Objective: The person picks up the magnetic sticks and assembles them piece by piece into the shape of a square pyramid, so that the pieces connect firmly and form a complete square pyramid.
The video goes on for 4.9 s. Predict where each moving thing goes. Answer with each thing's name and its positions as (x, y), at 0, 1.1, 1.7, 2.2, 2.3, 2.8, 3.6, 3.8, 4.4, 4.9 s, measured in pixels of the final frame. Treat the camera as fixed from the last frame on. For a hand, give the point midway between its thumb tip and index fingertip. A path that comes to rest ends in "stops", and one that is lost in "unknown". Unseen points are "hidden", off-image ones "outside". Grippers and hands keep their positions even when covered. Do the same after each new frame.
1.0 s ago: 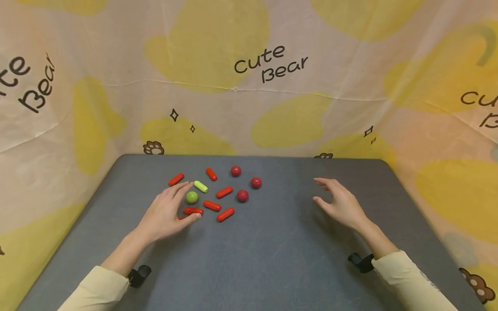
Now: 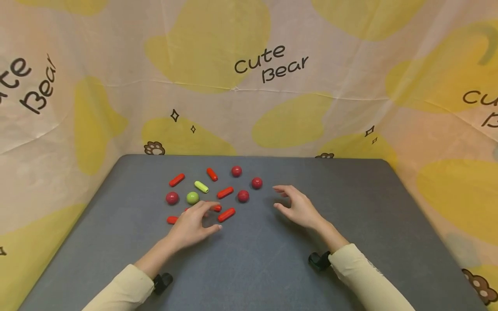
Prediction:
red magnetic stick: (226, 214) (227, 214) (225, 214) (222, 214) (221, 213) (223, 212) (234, 208) (240, 207) (252, 206) (256, 206)
red magnetic ball: (244, 196) (244, 196) (244, 196) (243, 196) (242, 196) (245, 198) (261, 199) (265, 201) (271, 205) (271, 206)
left hand: (217, 216) (223, 218) (219, 216) (216, 215) (216, 215) (218, 213) (229, 209) (235, 207) (248, 205) (250, 207)
right hand: (272, 197) (250, 197) (245, 195) (238, 195) (238, 195) (240, 198) (256, 201) (260, 202) (266, 205) (266, 206)

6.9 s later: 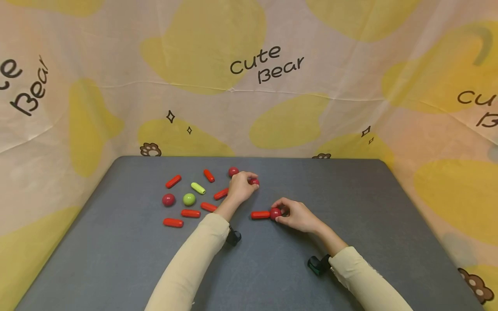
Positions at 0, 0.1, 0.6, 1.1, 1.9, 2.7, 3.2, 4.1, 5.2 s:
red magnetic stick: (261, 215) (260, 214) (261, 214) (261, 214) (258, 213) (256, 214) (260, 215) (266, 213) (273, 214)
red magnetic ball: (275, 213) (276, 213) (275, 212) (275, 212) (273, 212) (271, 217) (271, 225) (274, 229) (277, 230)
red magnetic ball: (254, 183) (254, 183) (254, 184) (248, 192) (243, 212) (241, 210) (249, 205) (262, 202) (268, 201)
left hand: (255, 180) (255, 181) (254, 182) (248, 191) (241, 212) (240, 209) (247, 203) (259, 199) (222, 188)

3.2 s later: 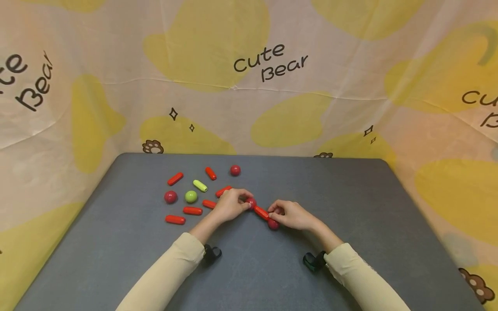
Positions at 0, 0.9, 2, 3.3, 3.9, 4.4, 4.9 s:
red magnetic stick: (261, 213) (268, 211) (275, 213) (276, 213) (276, 215) stops
red magnetic ball: (273, 224) (275, 228) (279, 229) (280, 228) (279, 231) stops
red magnetic ball: (251, 203) (264, 200) (270, 200) stops
red magnetic stick: (223, 191) (223, 191) (226, 191) (233, 192) (248, 201) (255, 204) (258, 204)
left hand: (249, 201) (261, 197) (225, 186) (233, 191) (247, 201) (254, 203) (256, 204)

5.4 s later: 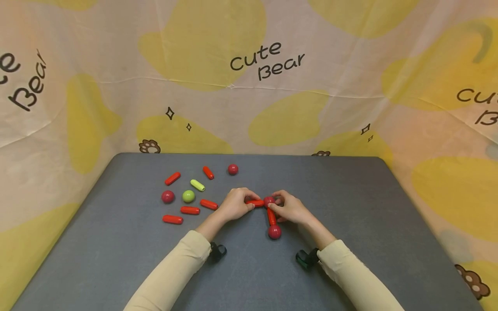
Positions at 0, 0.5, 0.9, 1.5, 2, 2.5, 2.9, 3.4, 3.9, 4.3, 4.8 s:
green magnetic ball: (188, 196) (188, 196) (188, 196) (188, 196) (188, 196) (189, 197) (190, 197) (205, 194) (227, 200) (238, 204) (240, 204)
left hand: (254, 203) (254, 203) (247, 199) (205, 186) (186, 187) (187, 193) (187, 194) (203, 193) (226, 199) (237, 204) (240, 204)

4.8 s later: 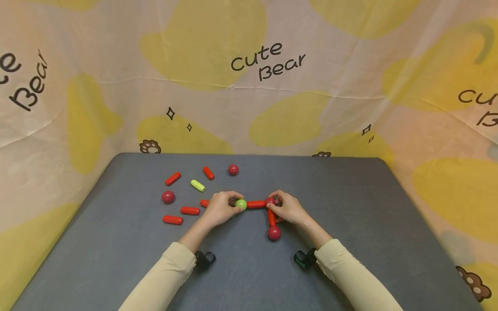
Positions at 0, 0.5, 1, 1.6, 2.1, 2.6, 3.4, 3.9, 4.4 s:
red magnetic stick: (272, 218) (271, 219) (272, 220) (268, 224) (264, 226) (260, 228) stops
red magnetic ball: (274, 233) (273, 234) (273, 235) (260, 239) (253, 238) (245, 234) (242, 228) stops
red magnetic ball: (271, 202) (271, 202) (271, 202) (275, 209) (276, 212) (274, 221) (273, 226) stops
red magnetic stick: (257, 205) (257, 205) (257, 204) (261, 204) (263, 206) (266, 209) (271, 210) stops
green magnetic ball: (240, 205) (241, 204) (241, 203) (248, 197) (251, 197) (260, 196) (269, 198) stops
left hand: (241, 204) (241, 203) (240, 202) (243, 225) (250, 237) (243, 233) (240, 227) (241, 225) (229, 206)
right hand: (265, 203) (266, 205) (264, 204) (267, 210) (268, 214) (271, 219) (270, 213) stops

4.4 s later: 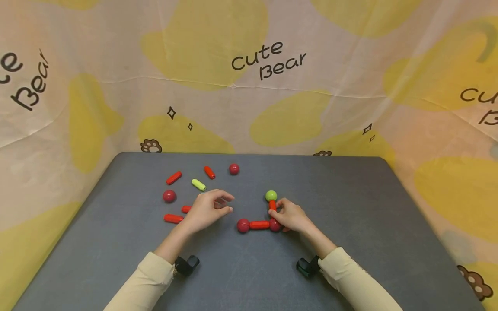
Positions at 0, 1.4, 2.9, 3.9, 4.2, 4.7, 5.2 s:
red magnetic stick: hidden (213, 201) (256, 195) stops
left hand: (230, 205) (214, 202) (255, 196) (257, 197) (258, 197) (258, 197) (246, 193)
right hand: (270, 211) (269, 212) (269, 212) (271, 203) (270, 197) stops

